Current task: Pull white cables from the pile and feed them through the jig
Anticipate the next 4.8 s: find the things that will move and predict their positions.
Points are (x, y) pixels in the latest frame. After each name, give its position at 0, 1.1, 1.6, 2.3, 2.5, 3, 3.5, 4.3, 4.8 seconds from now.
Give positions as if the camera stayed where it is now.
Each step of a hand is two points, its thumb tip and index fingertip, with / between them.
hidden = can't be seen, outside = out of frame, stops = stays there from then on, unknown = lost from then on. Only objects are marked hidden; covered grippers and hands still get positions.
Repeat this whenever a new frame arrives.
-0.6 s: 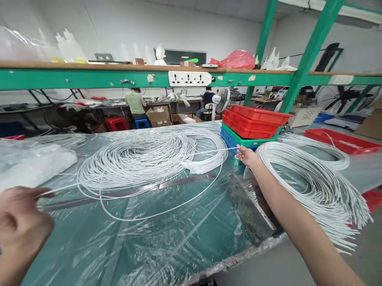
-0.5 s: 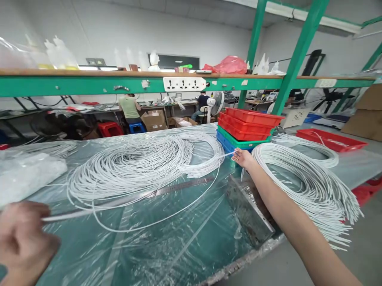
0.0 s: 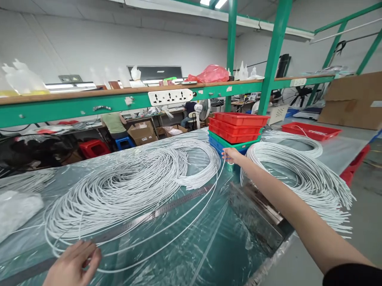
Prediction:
white cable: (167, 229) (165, 249) (194, 250) (194, 250) (198, 237) (194, 232) (194, 228) stops
white cable: hidden hidden hidden outside outside (158, 283) (171, 278) (186, 266) (186, 267)
left hand: (104, 248)/(96, 262) (99, 266)/(99, 262) outside outside (189, 262)/(188, 256) (247, 216)/(249, 220) (251, 218)/(253, 223) stops
right hand: (224, 152)/(223, 151) (231, 157)/(232, 152) unknown

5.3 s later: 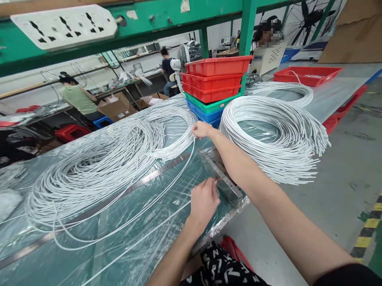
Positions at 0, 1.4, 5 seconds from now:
white cable: (137, 242) (136, 246) (153, 218)
left hand: (213, 183)/(216, 188) (213, 184)/(217, 188) (75, 248)/(77, 236)

